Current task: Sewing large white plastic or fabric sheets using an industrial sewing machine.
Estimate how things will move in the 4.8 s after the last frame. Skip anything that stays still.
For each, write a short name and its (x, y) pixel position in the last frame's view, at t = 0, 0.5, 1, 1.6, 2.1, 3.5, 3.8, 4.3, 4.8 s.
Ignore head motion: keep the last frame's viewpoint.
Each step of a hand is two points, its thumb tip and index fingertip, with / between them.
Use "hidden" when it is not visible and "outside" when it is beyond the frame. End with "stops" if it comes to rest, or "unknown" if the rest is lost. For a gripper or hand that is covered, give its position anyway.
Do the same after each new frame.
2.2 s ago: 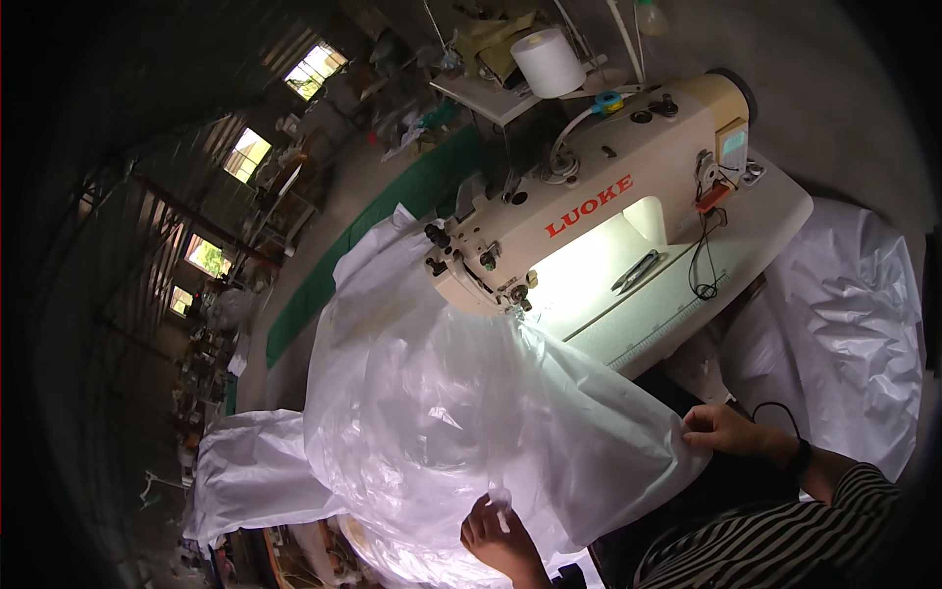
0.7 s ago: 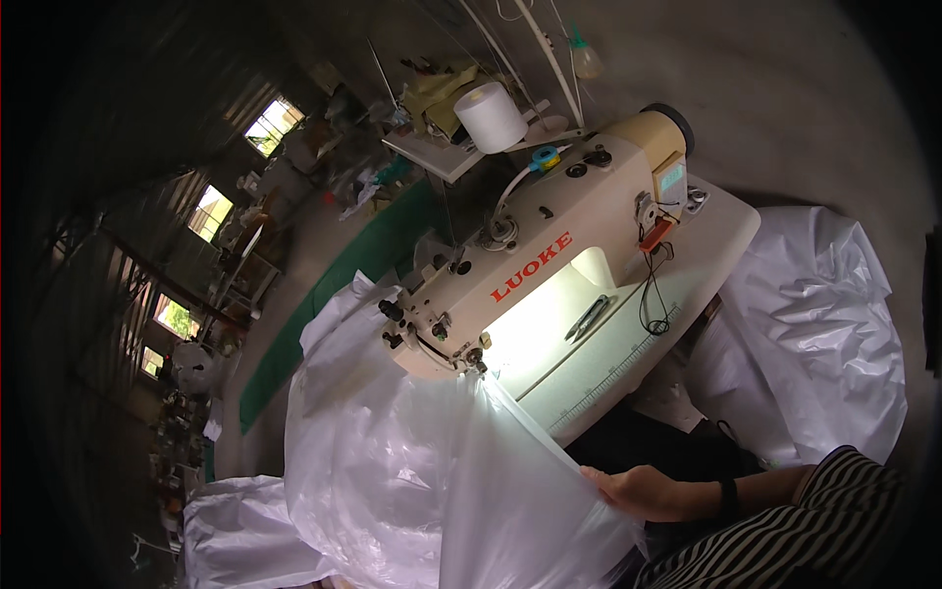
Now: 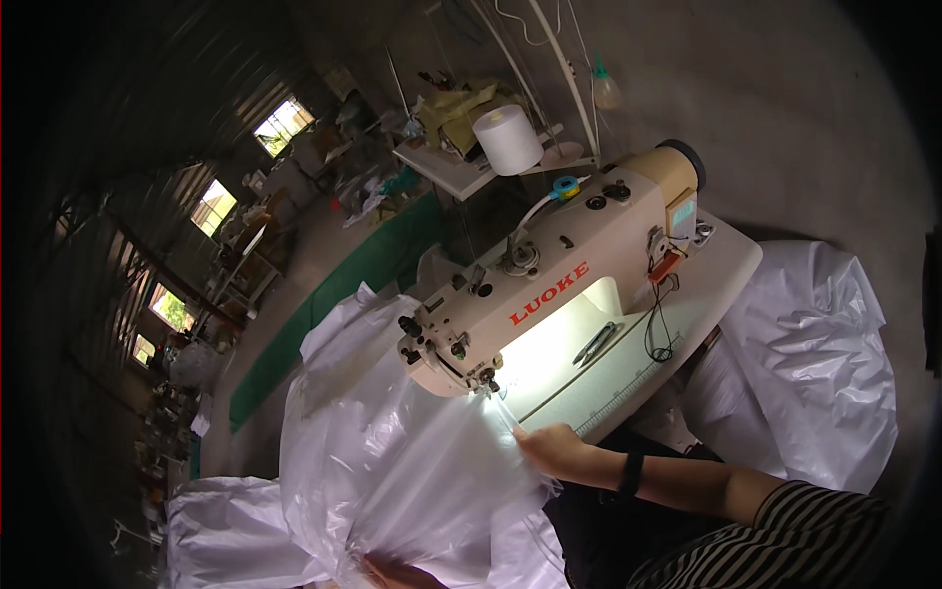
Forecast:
large white plastic sheet: (397, 456) (380, 448) (381, 452) (384, 450) (383, 445) (377, 438) stops
left hand: (375, 555)/(365, 548) (417, 532)/(417, 529) (507, 455)/(501, 435) (519, 463)/(520, 445) (529, 464)/(523, 445) (500, 426)/(499, 420) (496, 418)/(493, 419) (494, 411)/(485, 412) (484, 403)/(475, 404)
right hand: (532, 447)/(521, 427) (529, 434)/(533, 435) (528, 432)/(534, 433) (530, 436)/(532, 434) (533, 431)/(529, 431) (513, 419)/(516, 412) (508, 411)/(513, 406) (518, 409)/(517, 407) (516, 401)/(518, 401)

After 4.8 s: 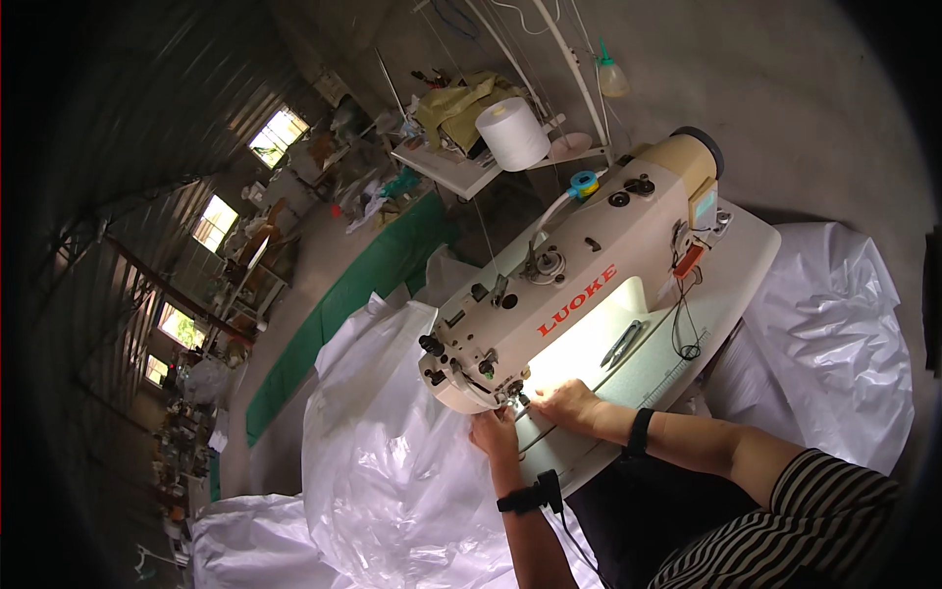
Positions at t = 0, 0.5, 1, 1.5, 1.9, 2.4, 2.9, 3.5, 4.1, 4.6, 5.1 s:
large white plastic sheet: (400, 454) (398, 455) (400, 455) (411, 469) (416, 478) (452, 519) (472, 519) (473, 526) (459, 528) (446, 511) (445, 518)
left hand: (508, 409)/(499, 411) (507, 406)/(493, 403) (508, 413)/(492, 402) (358, 514)/(326, 500) (401, 561)/(393, 565) outside (463, 538)/(446, 532) (616, 526)/(603, 515) (578, 517)/(569, 505) (494, 469)/(471, 444) (477, 507)/(450, 490)
right hand: (542, 407)/(543, 406) (542, 406)/(543, 405) outside unknown

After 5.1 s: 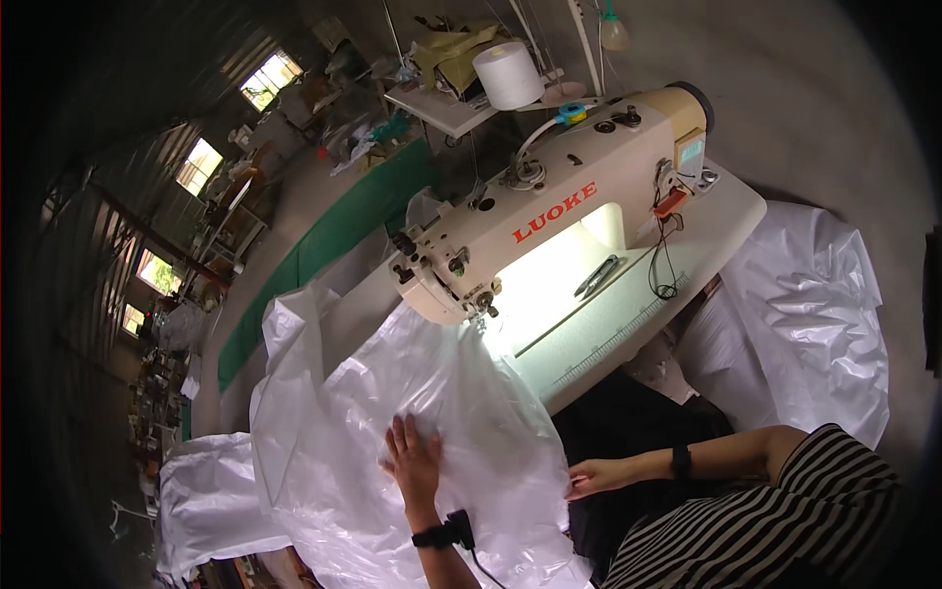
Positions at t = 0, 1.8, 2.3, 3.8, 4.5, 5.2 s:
large white plastic sheet: (405, 449) (388, 431) (380, 432) (390, 424) (384, 411) (391, 439)
left hand: (438, 440)/(412, 421) (455, 425)/(426, 408) (448, 438)/(421, 419) (470, 443)/(441, 424) (426, 414)/(407, 389) (474, 539)/(469, 534)
right hand: (569, 499)/(558, 494) (537, 408)/(523, 379) (573, 464)/(560, 442) (563, 436)/(540, 403) (572, 442)/(562, 396) (632, 459)/(627, 455)

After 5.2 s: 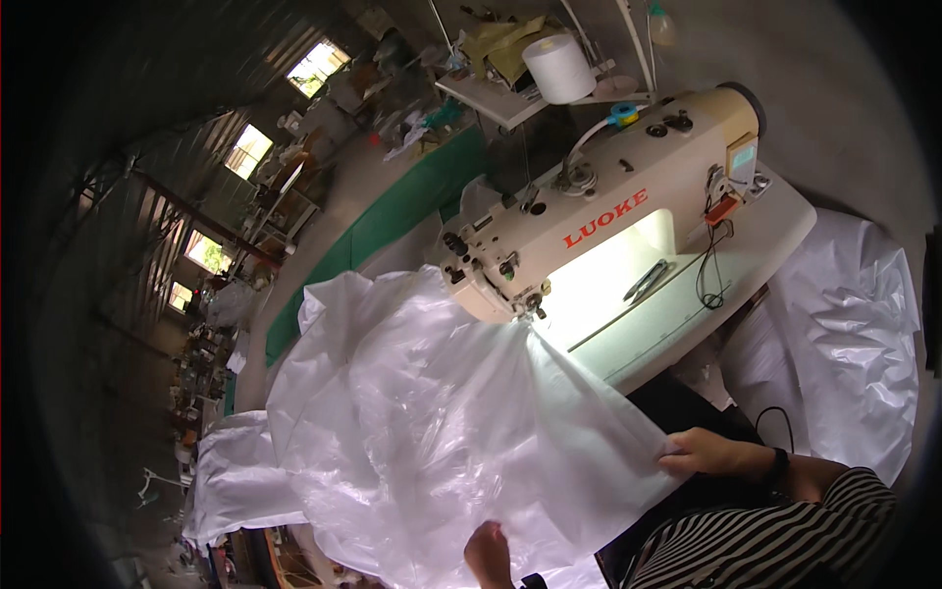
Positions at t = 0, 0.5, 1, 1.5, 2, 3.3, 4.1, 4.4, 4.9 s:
large white plastic sheet: (434, 427) (438, 424) (448, 426) (447, 417) (429, 417) (433, 414) (416, 388) (413, 401) (410, 401)
left hand: (502, 529)/(498, 524) (500, 483)/(498, 484) (668, 512)/(672, 497) (521, 473)/(515, 479) (490, 470)/(487, 476) (545, 473)/(539, 443) (456, 391)/(434, 370) (546, 431)/(532, 394) (564, 428)/(547, 396)
right hand: (663, 465)/(659, 461) (663, 463)/(659, 456) (635, 435)/(627, 405) (637, 449)/(615, 421) (572, 388)/(562, 371) (610, 407)/(604, 380) (562, 374)/(555, 354) (577, 377)/(573, 371) (580, 393)/(573, 378)

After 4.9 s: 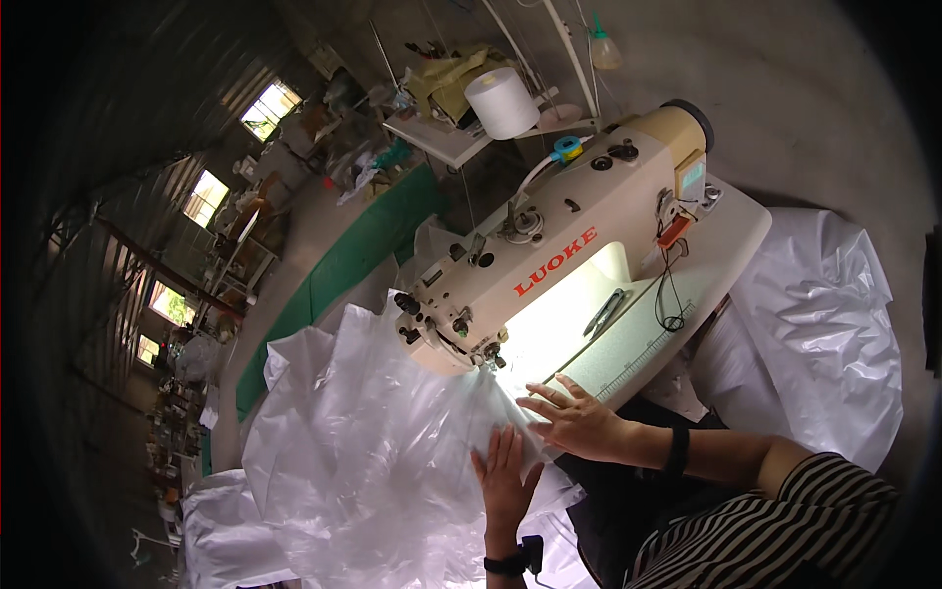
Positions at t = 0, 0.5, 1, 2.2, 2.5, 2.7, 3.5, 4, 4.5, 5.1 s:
left hand: (540, 465)/(519, 436) (524, 426)/(521, 424) (520, 406)/(514, 407) (545, 412)/(538, 403) (555, 425)/(546, 410) (554, 438)/(547, 422) (533, 424)/(527, 413) (534, 417)/(525, 411) (521, 406)/(510, 400) (513, 396)/(505, 401)
right hand: (551, 431)/(542, 417) (556, 438)/(551, 422) (538, 416)/(534, 390) (560, 409)/(562, 406) (563, 410)/(565, 408) (556, 420)/(558, 420) (531, 401)/(531, 402) (549, 403)/(534, 401) (533, 399)/(533, 395) (525, 387)/(530, 382)

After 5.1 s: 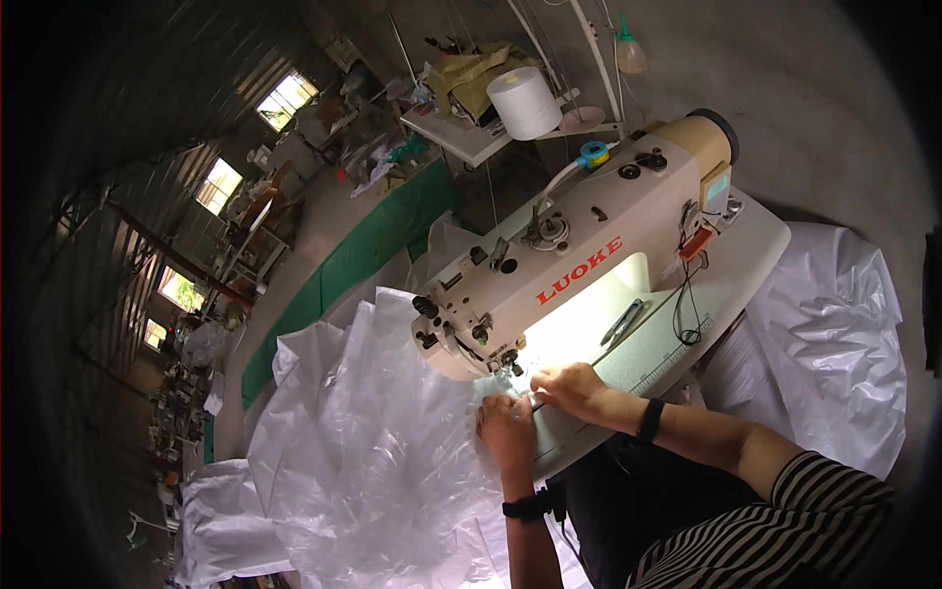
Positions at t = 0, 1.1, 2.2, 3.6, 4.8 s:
large white plastic sheet: (380, 442) (373, 439) (369, 444) (367, 452) (429, 486)
left hand: (525, 402)/(517, 406) (499, 383)/(489, 378) (500, 376)/(482, 366) (435, 446)/(415, 433) (420, 524)/(401, 503)
right hand: (538, 393)/(543, 389) (536, 377)/(533, 375) (532, 374)/(525, 373) (545, 392)/(533, 387) (601, 551)/(599, 554)

